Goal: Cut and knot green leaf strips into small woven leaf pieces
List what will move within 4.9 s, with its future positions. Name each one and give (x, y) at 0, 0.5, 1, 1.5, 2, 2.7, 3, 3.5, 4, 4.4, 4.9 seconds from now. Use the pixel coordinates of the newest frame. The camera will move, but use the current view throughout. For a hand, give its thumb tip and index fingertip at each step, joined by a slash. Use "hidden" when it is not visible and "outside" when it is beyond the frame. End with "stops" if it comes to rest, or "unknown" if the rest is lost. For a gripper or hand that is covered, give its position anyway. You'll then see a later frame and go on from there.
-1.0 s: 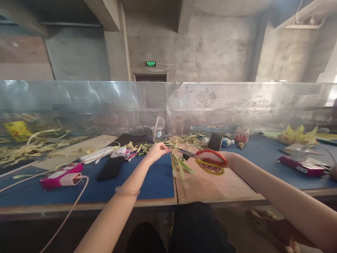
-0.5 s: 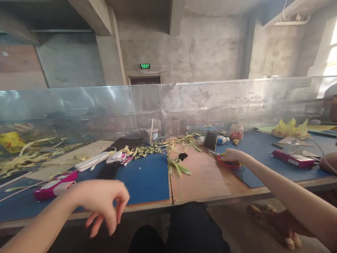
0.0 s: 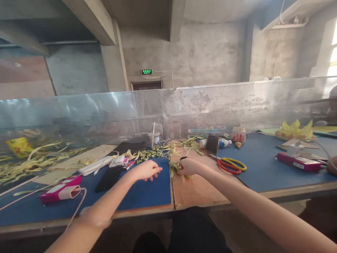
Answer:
bunch of green leaf strips: (177, 169) (170, 152) (169, 154) (169, 155) (164, 154) (160, 151) (160, 151) (157, 149) (160, 150) (161, 149) (165, 149)
left hand: (163, 172)/(159, 176) (168, 145)/(170, 147) (170, 148)/(173, 147) (170, 145)/(173, 146) (164, 143)/(167, 142) (158, 141)/(162, 140) (157, 140)/(162, 138) (154, 140)/(159, 139) (161, 141)/(164, 142) (163, 143)/(164, 142) (169, 146)/(169, 143)
right hand: (179, 174)/(185, 171) (168, 155)/(170, 155) (169, 157)/(168, 157) (166, 160)/(166, 159) (167, 159)/(167, 163) (165, 168)/(165, 170) (165, 168)/(166, 166) (173, 152)/(174, 152) (183, 148)/(179, 145) (174, 161)/(170, 161) (168, 136)/(168, 137)

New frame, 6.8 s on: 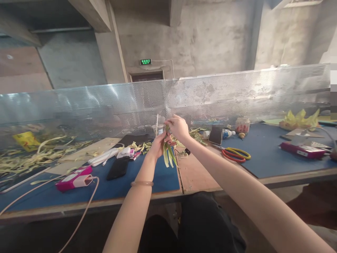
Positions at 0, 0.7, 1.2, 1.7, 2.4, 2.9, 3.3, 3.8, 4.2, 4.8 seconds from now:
bunch of green leaf strips: (168, 145) (163, 146) (158, 144) (160, 142) (160, 144) (158, 146) (161, 144) (166, 145) (170, 144) (173, 143)
left hand: (167, 132)/(169, 135) (161, 131)/(163, 134) (153, 131)/(155, 133) (156, 130)/(158, 129) (155, 131)/(157, 134) (152, 133)/(153, 136) (158, 130)/(160, 132) (170, 133)/(169, 133) (168, 133)/(173, 132) (172, 139)/(176, 133)
right hand: (166, 122)/(165, 125) (164, 122)/(167, 115) (163, 156)/(169, 160) (163, 156)/(170, 156) (166, 156)/(170, 162) (165, 161)/(168, 158) (167, 156)/(170, 151) (165, 159)/(172, 157) (169, 149)/(170, 154) (171, 148)/(172, 151)

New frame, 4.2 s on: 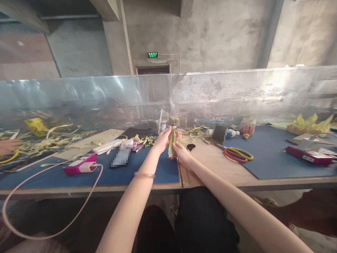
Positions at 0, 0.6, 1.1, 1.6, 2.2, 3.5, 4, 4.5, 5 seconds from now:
left hand: (171, 127)/(176, 127) (175, 134)/(180, 128) (177, 136)/(181, 129) (170, 126)/(177, 125) (170, 127)/(172, 127) (169, 126)/(174, 130) (168, 125)/(173, 128) (172, 127)/(174, 129) (173, 128)/(176, 128)
right hand: (171, 144)/(172, 148) (173, 143)/(174, 146) (181, 135)/(175, 148) (174, 139)/(168, 152) (173, 123)/(176, 128) (171, 119)/(174, 124) (172, 119)/(175, 123) (169, 122)/(173, 125) (171, 121)/(178, 125)

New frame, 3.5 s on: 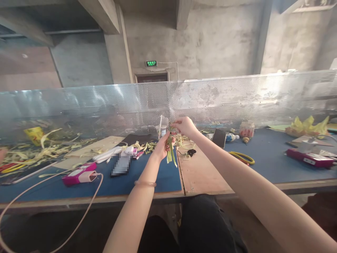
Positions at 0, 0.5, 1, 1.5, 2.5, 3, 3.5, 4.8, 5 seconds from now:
bunch of green leaf strips: (171, 146) (171, 145) (172, 145) (171, 145) (171, 147) (171, 146) (172, 145) (166, 141) (166, 141)
left hand: (170, 132)/(174, 136) (169, 131)/(174, 134) (172, 133)/(175, 135) (174, 134)/(177, 135) (172, 133)/(176, 136) (171, 133)/(175, 136) (172, 133)/(175, 137) (163, 130)/(168, 133) (166, 131)/(169, 132)
right hand: (171, 125)/(175, 130) (172, 125)/(176, 129) (170, 128)/(173, 131) (172, 127)/(178, 131) (173, 124)/(176, 128) (174, 122)/(176, 128) (176, 122)/(177, 128) (167, 153)/(174, 158) (167, 153)/(174, 157)

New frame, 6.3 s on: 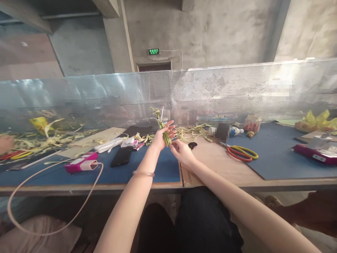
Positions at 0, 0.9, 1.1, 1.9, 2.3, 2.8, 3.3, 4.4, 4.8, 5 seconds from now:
left hand: (169, 128)/(172, 122) (169, 125)/(171, 125) (169, 125)/(171, 125) (172, 127)/(175, 126) (174, 128)/(177, 127) (173, 127)/(175, 127) (174, 129)/(177, 128) (164, 121)/(174, 129) (167, 122)/(173, 130) (168, 122)/(171, 130)

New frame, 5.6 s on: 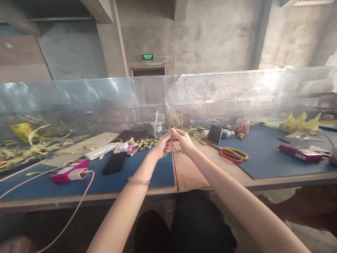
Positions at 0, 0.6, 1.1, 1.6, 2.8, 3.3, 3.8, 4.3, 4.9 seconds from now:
bunch of green leaf strips: (171, 137) (175, 142) (176, 144) (179, 141) (176, 136) stops
left hand: (172, 133)/(173, 140) (176, 137)/(177, 147) (177, 139)/(180, 146) (174, 138)/(179, 143) (173, 138)/(175, 132) (169, 135)/(170, 133) stops
right hand: (174, 130)/(170, 133) (177, 135)/(176, 138) (179, 133)/(179, 138) (185, 133)/(186, 137) (173, 139)/(172, 138) (180, 134)/(180, 137) (179, 137)/(179, 137) (178, 141)/(175, 133) (178, 141)/(175, 135)

